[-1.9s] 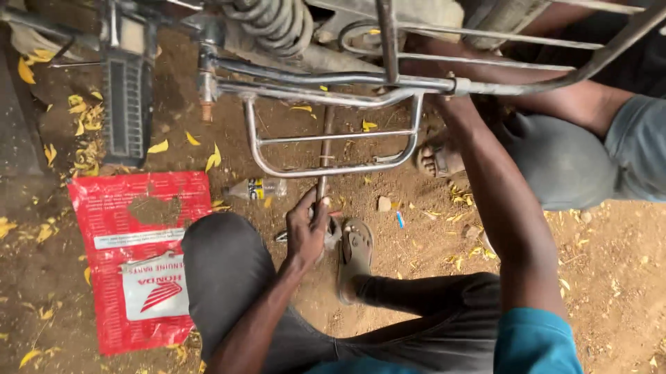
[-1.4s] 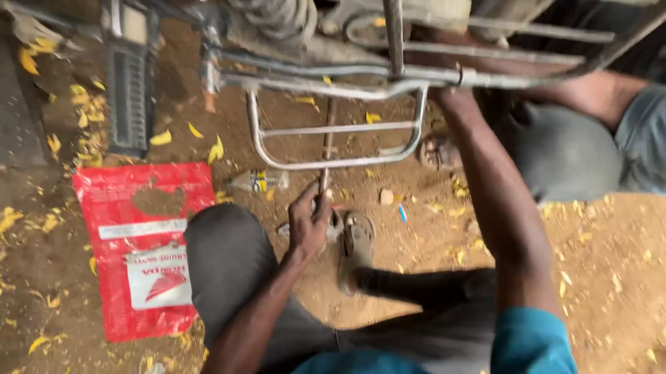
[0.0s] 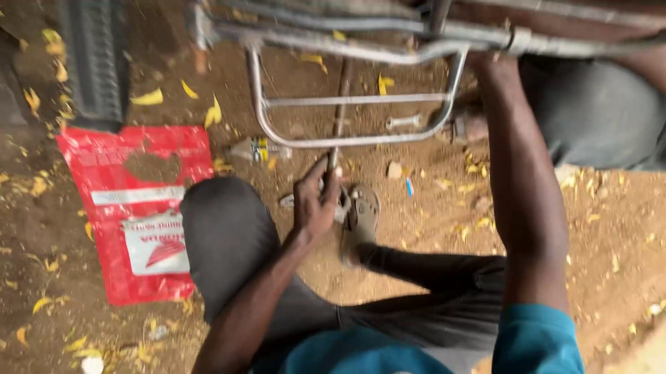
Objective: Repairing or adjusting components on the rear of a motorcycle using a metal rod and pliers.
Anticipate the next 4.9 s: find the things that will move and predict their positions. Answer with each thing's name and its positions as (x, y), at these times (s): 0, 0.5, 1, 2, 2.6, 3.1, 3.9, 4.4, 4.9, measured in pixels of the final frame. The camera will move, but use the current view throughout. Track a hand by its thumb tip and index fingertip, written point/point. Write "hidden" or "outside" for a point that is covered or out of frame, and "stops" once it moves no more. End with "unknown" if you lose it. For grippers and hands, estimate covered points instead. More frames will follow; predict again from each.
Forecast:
long metal axle rod: (338, 127) (343, 140) (340, 135) (342, 132) (340, 122) (337, 105) (334, 109) (329, 107) (329, 119)
left hand: (335, 171)/(333, 153) (338, 182)/(338, 161) (334, 183)/(334, 165) (338, 185)/(339, 164) (337, 178)/(338, 156) (335, 168)/(334, 150) (332, 167)/(335, 150) (326, 166)/(327, 155) (326, 178)/(328, 160)
right hand: (430, 61)/(435, 58) (429, 73)/(426, 76) unknown

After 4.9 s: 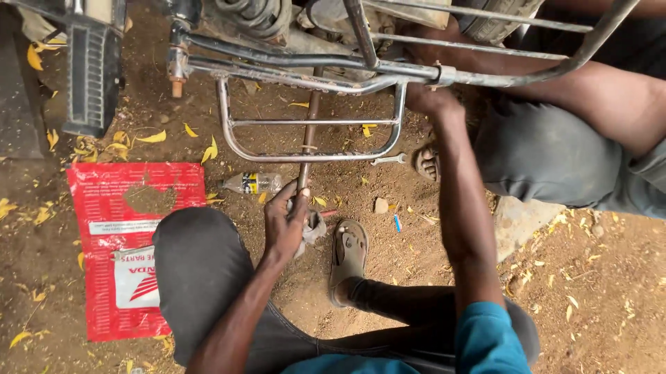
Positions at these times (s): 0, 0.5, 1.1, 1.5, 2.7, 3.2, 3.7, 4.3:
long metal axle rod: (308, 145) (309, 150) (307, 150) (310, 148) (309, 147) (310, 150) (306, 156) (291, 160)
small grey rag: (313, 228) (314, 231) (312, 232) (314, 229) (314, 227) (315, 229) (310, 242) (295, 244)
left hand: (305, 199)/(308, 183) (308, 203)/(310, 189) (307, 202)/(306, 186) (308, 201)/(308, 185) (309, 200)/(308, 180) (309, 203)/(308, 184) (304, 212)/(308, 195) (287, 212)/(291, 196)
right hand: (407, 73)/(420, 56) (412, 93)/(424, 97) (411, 91)/(423, 87) (373, 107)/(396, 115) (381, 114)/(381, 105) (396, 101)/(402, 103) (350, 122)/(357, 108) (303, 104)/(307, 89)

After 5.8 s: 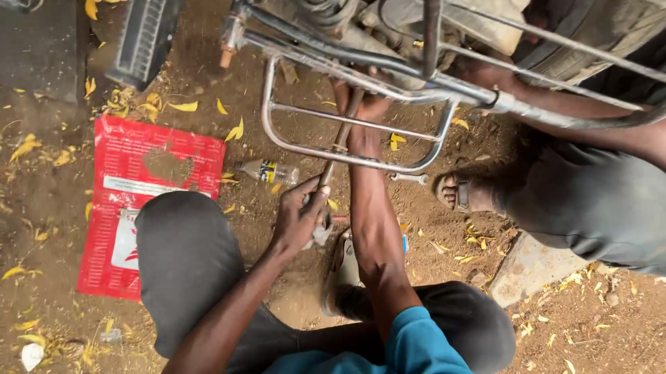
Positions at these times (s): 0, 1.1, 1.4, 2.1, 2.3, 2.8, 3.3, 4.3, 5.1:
long metal axle rod: (339, 146) (324, 172) (315, 165) (265, 107) stops
red-handled pliers: (336, 219) (336, 219) (336, 219) (336, 219) (294, 236) (290, 221) (271, 227) (251, 229) (243, 256)
small grey rag: (322, 230) (321, 223) (314, 207) (284, 192) hidden hidden hidden hidden hidden
left hand: (325, 190)/(329, 178) (294, 184)/(316, 188) (284, 181)/(298, 183) (270, 147)/(284, 157) (266, 120)/(267, 127) (315, 128)/(312, 141) (320, 112)/(323, 117) (328, 115)/(326, 117) (327, 116)/(324, 119)
right hand: (379, 67)/(368, 57) (364, 93)/(350, 87) (356, 93)/(348, 101) (353, 163)/(348, 168) (306, 217)/(306, 219) (293, 217)/(295, 210) (290, 245)/(278, 229) (297, 252)/(299, 231) (294, 266)/(295, 235)

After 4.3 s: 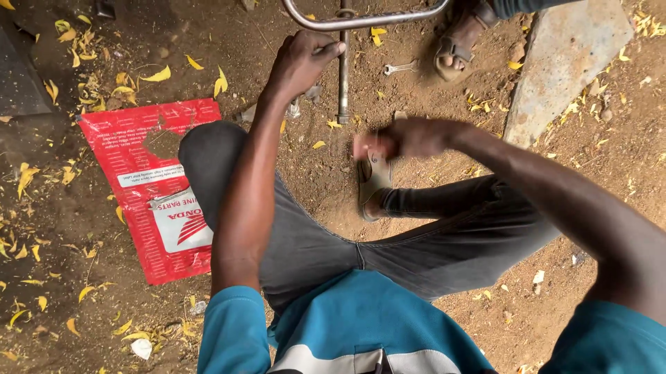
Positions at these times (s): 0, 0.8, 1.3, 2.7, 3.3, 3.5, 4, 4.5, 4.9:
red-handled pliers: (364, 145) (361, 172) (362, 171) (361, 139) (361, 166) (370, 124) (366, 168) (363, 134) (358, 185)
left hand: (339, 49)/(334, 54) (340, 50)/(334, 56) (341, 49)/(337, 55) (315, 27)/(317, 30) (301, 34)/(306, 3) (298, 24)/(304, 7) (299, 16)/(304, 8) stops
right hand: (375, 172)/(363, 159) (375, 186)/(358, 166) (374, 171)/(366, 157) (374, 164)/(359, 145) (374, 183)/(355, 162) (372, 163)/(353, 144) (374, 171)/(354, 151) (374, 164)/(354, 144) (375, 179)/(361, 164)

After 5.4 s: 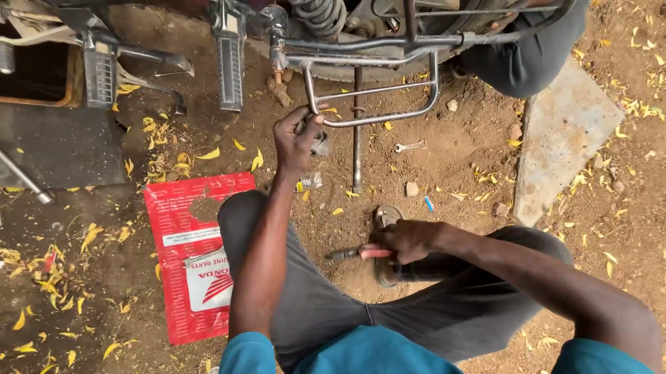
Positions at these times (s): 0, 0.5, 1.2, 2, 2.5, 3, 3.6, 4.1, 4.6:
red-handled pliers: (367, 252) (368, 249) (373, 245) (372, 244) (372, 241) stops
left hand: (320, 115)/(323, 107) (316, 117)/(320, 112) (318, 120)/(320, 110) (326, 124)/(319, 105) (328, 125)/(321, 106) (353, 150)/(341, 154) (361, 157)/(343, 163) (361, 152)/(347, 162) (358, 148)/(349, 166)
right hand: (385, 265)/(370, 247) (384, 263)/(376, 238) (374, 254)/(374, 231) (376, 254)/(374, 232) (378, 249)/(375, 226) (374, 245)/(378, 226) (379, 243)/(376, 224) (376, 243)/(377, 223) (371, 248)/(375, 227)

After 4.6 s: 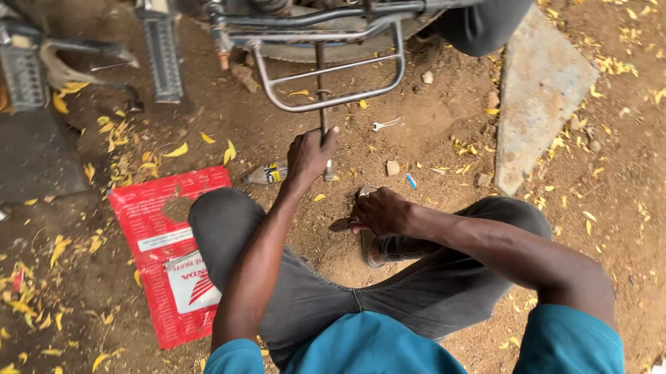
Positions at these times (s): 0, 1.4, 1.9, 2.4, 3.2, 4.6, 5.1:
red-handled pliers: (357, 222) (355, 222) (356, 222) (350, 226) (343, 226) stops

